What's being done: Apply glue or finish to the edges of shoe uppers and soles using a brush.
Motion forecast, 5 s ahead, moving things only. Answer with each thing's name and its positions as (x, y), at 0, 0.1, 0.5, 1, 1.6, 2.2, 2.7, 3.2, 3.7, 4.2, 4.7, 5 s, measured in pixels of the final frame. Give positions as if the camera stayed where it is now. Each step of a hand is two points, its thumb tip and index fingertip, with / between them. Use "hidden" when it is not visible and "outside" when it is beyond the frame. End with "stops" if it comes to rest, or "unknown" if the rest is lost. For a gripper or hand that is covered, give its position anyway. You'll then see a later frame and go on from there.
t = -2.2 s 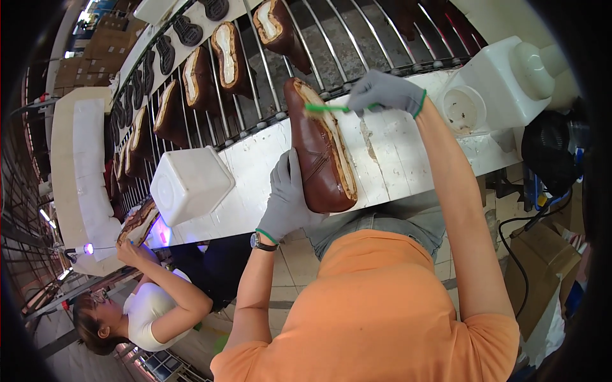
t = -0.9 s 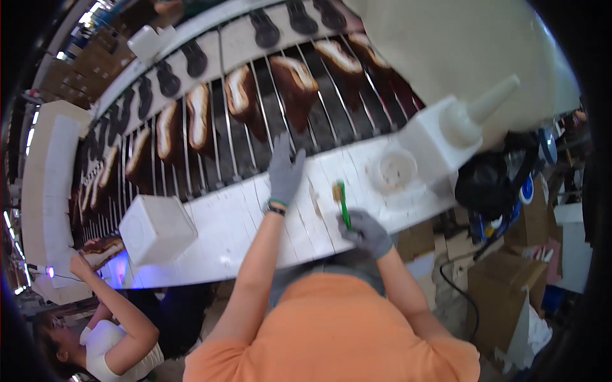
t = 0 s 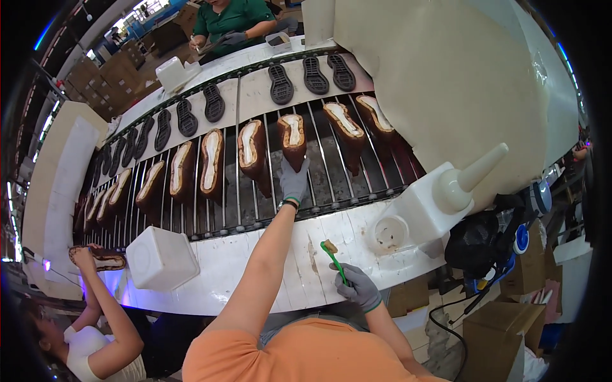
green toothbrush: (337, 263) (335, 261) (334, 258) (337, 263) (315, 127) (308, 131) (302, 129) (283, 120) (293, 242) (309, 238) (316, 236) (316, 233)
left hand: (308, 160)/(285, 156) (305, 156)/(281, 153) (310, 158)/(279, 152) (312, 182)/(286, 165) (231, 291)/(223, 279) (228, 302)/(227, 293) (229, 302)/(228, 292) (237, 294)/(229, 284) (339, 261)/(339, 234) unknown
right hand: (345, 270)/(329, 267) (344, 268)/(328, 265) (343, 265)/(327, 263) (344, 271)/(329, 266) (329, 127)/(325, 125) (319, 123)/(317, 122) (312, 119)/(307, 117) (303, 129)/(303, 122) (278, 255)/(268, 252) (295, 246)/(282, 240) (302, 245)/(289, 237) (303, 243)/(292, 233)

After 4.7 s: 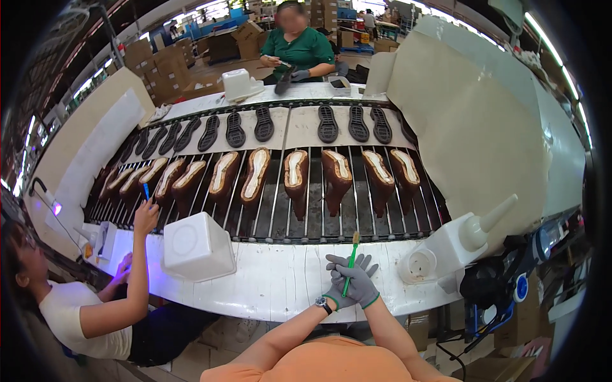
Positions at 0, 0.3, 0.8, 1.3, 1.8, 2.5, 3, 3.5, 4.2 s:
green toothbrush: (352, 261) (352, 259) (354, 259) (355, 257) (358, 258) (444, 293) (437, 301) (438, 299) (433, 295)
brown leather boot upper: (405, 174) (405, 174) (405, 174) (405, 174) (405, 174) (405, 174) (387, 172) (409, 176) (350, 268)
right hand: (339, 266)/(327, 258) (339, 265)/(330, 256) (339, 268)/(331, 260) (339, 269)/(331, 260) (340, 268)/(329, 258) (420, 306)/(412, 298) (418, 310)/(405, 308) (418, 308)/(407, 302) (410, 309)/(398, 301)

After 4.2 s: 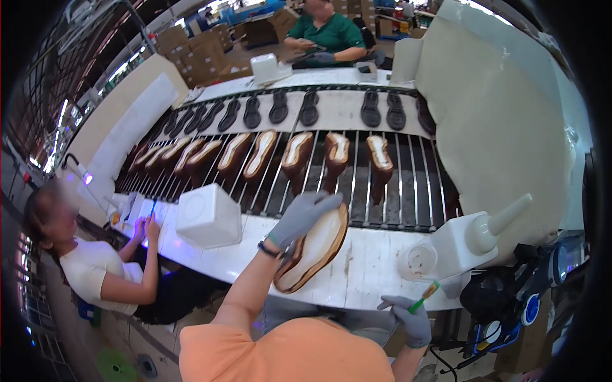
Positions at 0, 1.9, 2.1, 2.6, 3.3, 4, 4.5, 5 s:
green toothbrush: (423, 299) (421, 270) (400, 262) (336, 293) (375, 235) (372, 242) (325, 305) (319, 315)
brown leather boot upper: (312, 248) (313, 272) (321, 273) (316, 267) (320, 267) (317, 269) stops
left hand: (340, 198)/(334, 207) (286, 264)/(319, 260) (334, 288)/(313, 263) (329, 280)/(313, 268) (331, 282)/(319, 268) unknown
right hand: (394, 309)/(384, 297) (420, 283)/(414, 278) (396, 280)/(393, 273) (345, 306)/(346, 293) (380, 252)/(383, 242) (380, 258)/(380, 252) (342, 314)/(336, 301) (337, 323)/(333, 314)

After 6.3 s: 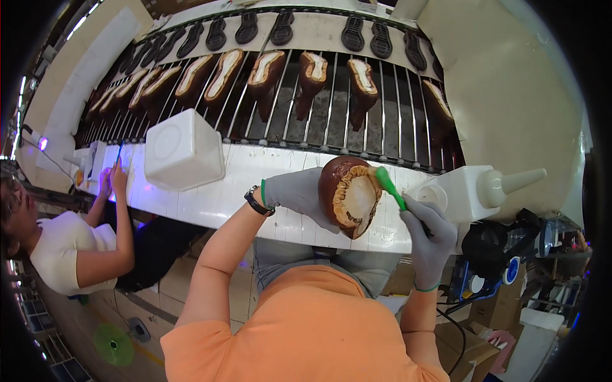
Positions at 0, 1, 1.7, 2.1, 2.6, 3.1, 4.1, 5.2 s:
green toothbrush: (392, 189) (383, 189) (425, 210) (436, 211) (356, 205) (354, 164) (354, 160) (356, 196)
brown leather boot upper: (349, 195) (363, 170) (326, 208) (330, 205) (328, 200) stops
left hand: (333, 235)/(355, 192) (348, 187)/(370, 168) (326, 196)/(317, 178) (311, 251)/(322, 202) (311, 250)/(316, 186) (309, 251)/(316, 187) (311, 251)/(314, 182) (309, 248)/(312, 180)
right hand: (404, 213)/(406, 197) (419, 186)/(411, 174) (432, 227)/(437, 224) (435, 221)/(426, 212) (367, 218)/(365, 210) (365, 178)/(365, 173) (367, 173)/(365, 173) (369, 211)/(368, 209)

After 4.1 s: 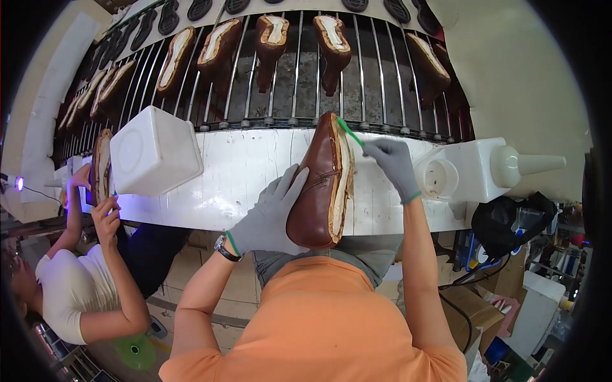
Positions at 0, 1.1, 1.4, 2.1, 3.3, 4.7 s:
green toothbrush: (350, 133) (356, 176) (345, 236) (348, 180) (310, 165) (297, 155)
brown leather boot upper: (321, 183) (320, 185) (319, 183) (319, 184) (303, 161) (295, 158)
left hand: (311, 246)/(305, 168) (308, 243)/(304, 166) (305, 242)/(301, 164) (304, 241)/(300, 161) (283, 220)/(286, 144) (274, 208)/(282, 162)
right hand: (366, 148)/(364, 148) (372, 193)/(370, 190) (368, 233)/(363, 225) (369, 195)/(365, 191) (341, 161)/(334, 153) (329, 138)/(322, 124)

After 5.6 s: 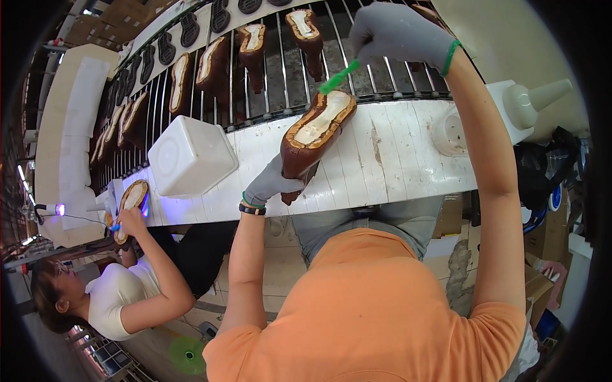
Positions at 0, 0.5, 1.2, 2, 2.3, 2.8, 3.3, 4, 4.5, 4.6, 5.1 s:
green toothbrush: (339, 76) (427, 120) (469, 144) (472, 127) (441, 17) (437, 28) outside (462, 143) (465, 146) (462, 134) (377, 198)
brown leather boot upper: (316, 136) (370, 151) (363, 134) (339, 34) stops
brown leather boot upper: hidden (440, 28) (440, 28) (440, 28) (435, 19) (428, 23) outside (312, 164) (334, 178) (351, 178) (360, 179)
left hand: (303, 185)/(305, 155) (366, 211)/(355, 149) (362, 179)/(352, 132) (366, 95)/(342, 71) (369, 107)/(362, 88) (375, 107)/(371, 94) (375, 103)/(369, 89) (340, 172)/(320, 154) (343, 190)/(320, 168) (350, 188)/(326, 167) (367, 181)/(341, 161)
right hand: (366, 61)/(364, 54) (448, 131)/(442, 131) (469, 157)/(460, 150) (467, 143)/(457, 138) (435, 33)/(456, 28) (435, 44)/(445, 26) outside (469, 160)/(472, 156) (471, 157)/(463, 156) (467, 154)/(458, 149) (397, 211)/(392, 196)

